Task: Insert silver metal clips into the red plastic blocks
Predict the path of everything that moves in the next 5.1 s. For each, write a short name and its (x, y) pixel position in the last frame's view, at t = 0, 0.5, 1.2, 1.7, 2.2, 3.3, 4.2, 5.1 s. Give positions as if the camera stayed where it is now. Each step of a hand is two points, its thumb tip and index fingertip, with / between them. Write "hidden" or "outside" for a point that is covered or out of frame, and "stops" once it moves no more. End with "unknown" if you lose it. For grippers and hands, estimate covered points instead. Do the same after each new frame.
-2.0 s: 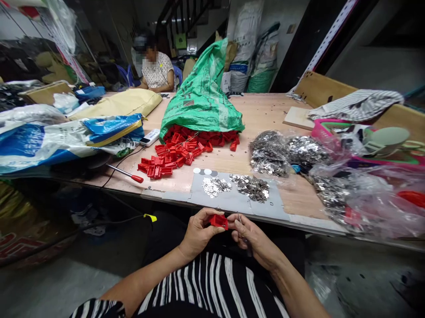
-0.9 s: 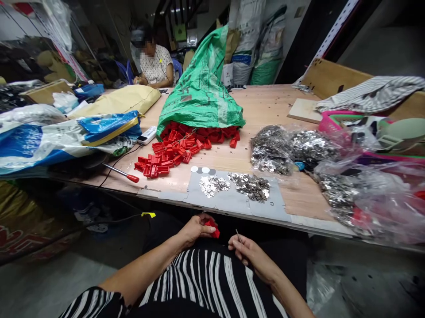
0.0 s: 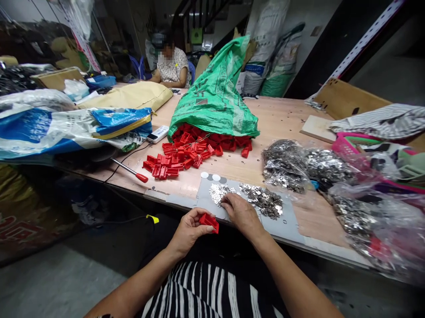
red plastic block: (209, 223) (208, 221) (218, 212) (224, 213) (222, 210) (221, 209) (226, 228) (227, 232)
small screwdriver with yellow handle: hidden hidden (241, 209) (245, 212) (240, 215) (232, 215) hidden hidden
left hand: (215, 227)/(211, 215) (213, 226)/(209, 215) (224, 219)/(224, 204) (230, 220)/(229, 203) (226, 216)/(230, 204) (225, 215)/(230, 203) (223, 219)/(220, 224) (223, 221)/(224, 224)
right hand: (225, 203)/(223, 204) (227, 205)/(225, 207) (228, 210)/(231, 209) (233, 211)/(236, 214) (238, 217)/(232, 212) (233, 216)/(228, 217) (235, 235)/(225, 220) (239, 231)/(226, 225)

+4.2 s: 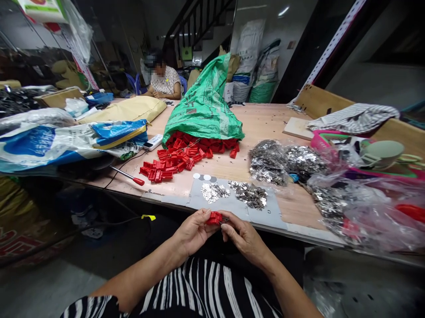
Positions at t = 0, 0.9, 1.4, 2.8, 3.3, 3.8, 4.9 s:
red plastic block: (214, 218) (216, 222) (201, 227) hidden hidden hidden hidden
left hand: (211, 211)/(210, 215) (213, 213)/(214, 216) (201, 223)/(203, 223) (171, 179)/(172, 173) (191, 186)/(194, 185) (192, 182)/(191, 185) (193, 190)/(186, 181)
right hand: (222, 224)/(214, 212) (226, 220)/(216, 217) (233, 228)/(225, 219) unknown

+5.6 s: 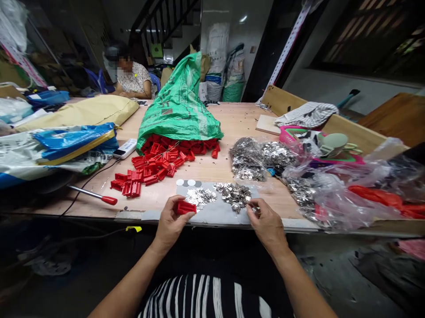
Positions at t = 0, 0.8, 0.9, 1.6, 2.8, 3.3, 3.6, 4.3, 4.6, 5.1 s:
red plastic block: (187, 208) (200, 222) (200, 223) (203, 221) (207, 236) (208, 247) (210, 238) (206, 233) (206, 236) (191, 222)
small screwdriver with yellow handle: hidden (219, 223) (220, 223) (223, 225) (232, 227) (226, 238) (226, 232) (223, 230) (223, 231) (216, 209)
silver metal clip: (248, 205) (209, 221) (208, 221) (212, 224) hidden hidden hidden hidden hidden hidden
left hand: (192, 212)/(185, 199) (203, 226)/(202, 215) (204, 227)/(203, 215) (208, 227)/(205, 208) (203, 225)/(213, 219) (209, 237)/(217, 228) (204, 224)/(214, 223) (213, 241)/(211, 227) (214, 242)/(212, 229) (197, 227)/(194, 216)
right hand: (249, 206)/(248, 204) (212, 221)/(211, 223) (213, 222)/(212, 224) (216, 224)/(215, 225) (219, 227)/(215, 229) (214, 238)/(221, 240) (217, 231)/(223, 235) (212, 231)/(218, 232) (210, 232)/(218, 232) (209, 209)/(207, 211)

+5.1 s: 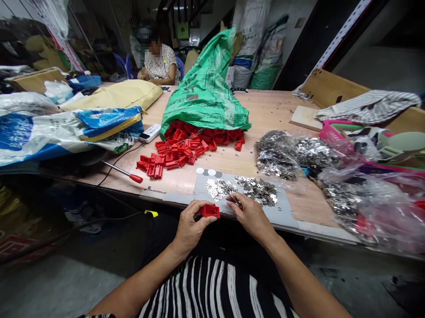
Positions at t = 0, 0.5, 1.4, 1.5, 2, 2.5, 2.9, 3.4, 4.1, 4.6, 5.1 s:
red plastic block: (211, 211) (211, 210) (216, 215) (216, 215) (207, 209) (205, 212) (207, 213) (211, 213) (218, 207) (222, 212) (214, 204)
small screwdriver with yellow handle: (236, 202) (231, 214) hidden hidden hidden hidden hidden hidden (240, 212) (241, 217) (233, 209)
silver metal clip: hidden hidden hidden hidden hidden hidden hidden (232, 194) (227, 214) (228, 218) hidden
left hand: (217, 216)/(214, 206) (205, 204)/(208, 205) (210, 209)/(215, 212) (209, 209)/(214, 212) (210, 211)/(207, 202) (212, 217)/(210, 201) (214, 219)/(213, 203) (217, 217)/(213, 202) (220, 206)/(219, 192) (227, 215)/(226, 198) (221, 212)/(221, 198)
right hand: (229, 202)/(227, 203) (217, 216)/(214, 201) (221, 219)/(219, 212) (220, 219)/(218, 212) (229, 199)/(223, 196) (224, 197)/(224, 198) (229, 196)/(227, 194) (235, 195)/(230, 196) (227, 212)/(228, 217) (229, 220)/(230, 221) (234, 211)/(225, 205)

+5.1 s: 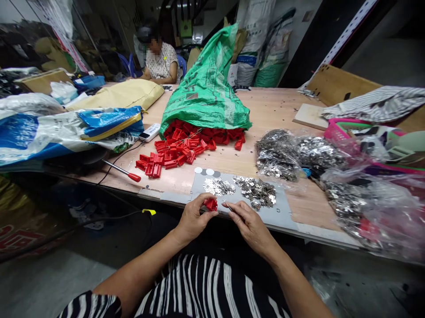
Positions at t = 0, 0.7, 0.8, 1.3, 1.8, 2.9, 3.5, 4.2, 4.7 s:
red plastic block: (211, 204) (211, 203) (211, 203) (211, 204) (212, 206) (212, 227) hidden hidden hidden
small screwdriver with yellow handle: (230, 209) (220, 209) (220, 209) (221, 209) hidden hidden hidden hidden hidden
left hand: (218, 212)/(218, 198) (217, 210)/(221, 195) (217, 210)/(221, 195) (216, 210)/(219, 196) (210, 198)/(207, 200) (212, 220)/(213, 223) (202, 224)/(203, 217) stops
right hand: (231, 211)/(222, 204) (225, 211)/(218, 210) (225, 211)/(219, 211) (224, 210)/(218, 207) (223, 214)/(216, 197) (256, 212)/(255, 210) (250, 203)/(248, 198) (248, 204)/(246, 205) (249, 207)/(245, 205)

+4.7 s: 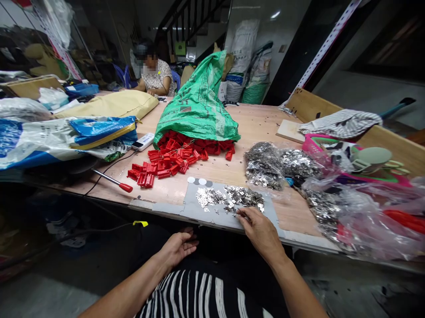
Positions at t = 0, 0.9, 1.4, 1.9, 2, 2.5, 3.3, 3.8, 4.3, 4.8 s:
left hand: (191, 237)/(192, 229) (192, 237)/(194, 231) (191, 239)/(192, 232) (187, 240)/(188, 230) (188, 240)/(188, 230) (192, 237)/(193, 232) (230, 239)/(232, 219) (229, 239)/(232, 218) (228, 240)/(230, 223) (220, 225)/(222, 216)
right hand: (239, 215)/(236, 214) (231, 207)/(226, 207) (225, 215)/(224, 216) (334, 210)/(331, 213) (383, 215)/(378, 218) (335, 214)/(331, 215) (233, 210)/(230, 210) (233, 214)/(231, 216) (235, 211)/(231, 210) (228, 206)/(227, 207)

